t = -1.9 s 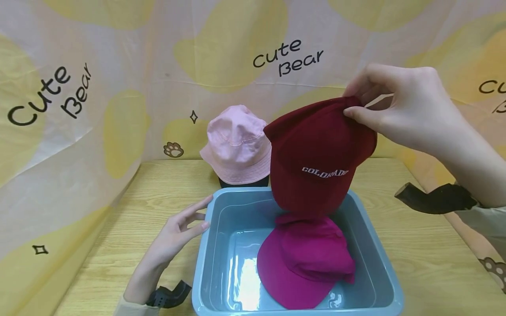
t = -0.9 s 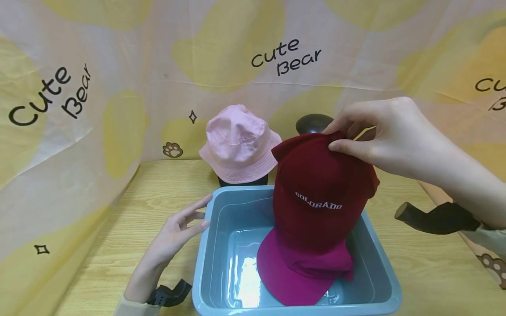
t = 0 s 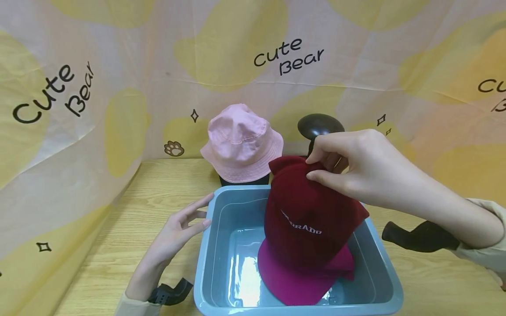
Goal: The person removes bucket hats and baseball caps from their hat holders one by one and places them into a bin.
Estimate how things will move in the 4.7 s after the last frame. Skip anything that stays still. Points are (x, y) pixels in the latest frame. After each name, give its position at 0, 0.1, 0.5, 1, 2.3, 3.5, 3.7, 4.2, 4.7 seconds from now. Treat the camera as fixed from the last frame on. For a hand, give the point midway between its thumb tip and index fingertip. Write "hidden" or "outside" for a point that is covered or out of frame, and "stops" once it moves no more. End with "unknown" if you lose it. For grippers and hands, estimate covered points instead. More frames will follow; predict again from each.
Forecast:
dark red Colorado baseball cap: (310, 214) (306, 217) (289, 231) (276, 246) (278, 258) (283, 257) stops
right hand: (309, 175) (306, 178) (287, 192) (265, 215) (287, 232) (302, 229) (304, 230) (302, 228) (296, 223)

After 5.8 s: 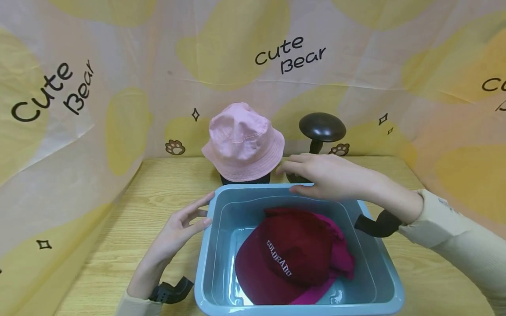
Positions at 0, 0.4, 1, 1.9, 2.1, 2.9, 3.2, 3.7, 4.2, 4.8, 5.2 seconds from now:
right hand: (282, 184) (277, 169) (271, 148) (261, 125) (257, 121) (243, 120) (241, 122) (246, 124) (247, 121) (247, 113) (250, 103)

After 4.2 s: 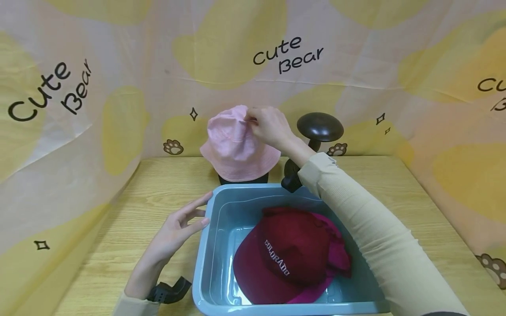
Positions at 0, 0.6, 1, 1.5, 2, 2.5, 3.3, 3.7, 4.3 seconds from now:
light pink bucket hat: (239, 145) (240, 142) (242, 137) (245, 133) (248, 130) (252, 130) (265, 142) (272, 154) (275, 182)
right hand: (245, 121) (245, 113) (248, 103) (255, 96) (263, 89) (269, 88) (281, 93) (290, 101) (303, 131)

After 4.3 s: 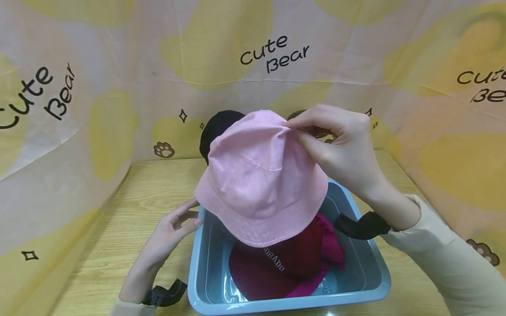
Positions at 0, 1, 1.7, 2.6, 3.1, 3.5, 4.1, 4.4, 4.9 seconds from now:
light pink bucket hat: (261, 179) (264, 234) (269, 257) (282, 254) (283, 252) stops
right hand: (288, 129) (281, 210) (286, 246) (274, 230) (285, 238) (288, 236) (288, 236) (286, 231) (281, 215)

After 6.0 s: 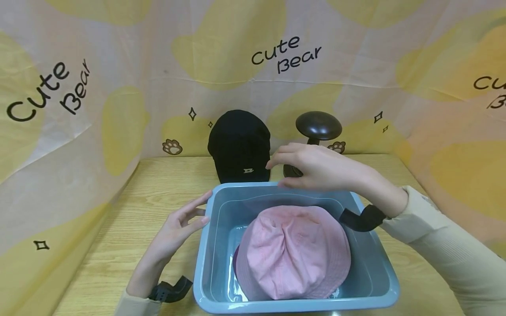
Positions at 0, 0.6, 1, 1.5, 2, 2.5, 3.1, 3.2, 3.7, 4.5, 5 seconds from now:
right hand: (271, 179) (263, 157) (257, 148) (248, 141) (242, 139) (237, 135) (236, 135) (236, 135) (239, 135) (240, 133) (240, 126)

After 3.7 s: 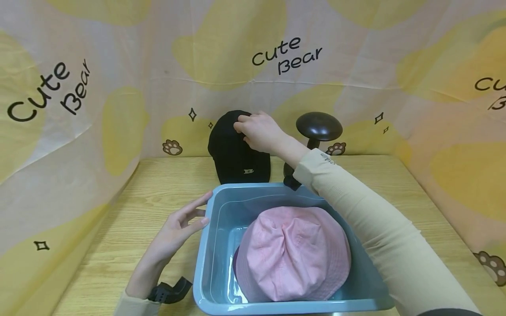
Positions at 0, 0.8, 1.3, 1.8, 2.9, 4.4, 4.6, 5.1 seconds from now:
black baseball cap with R logo: (238, 148) (237, 148) (239, 149) (238, 147) (234, 138) (249, 136) (250, 135) (256, 129)
right hand: (239, 136) (240, 134) (240, 126) (239, 115) (238, 95) (258, 90) (263, 88) (273, 76)

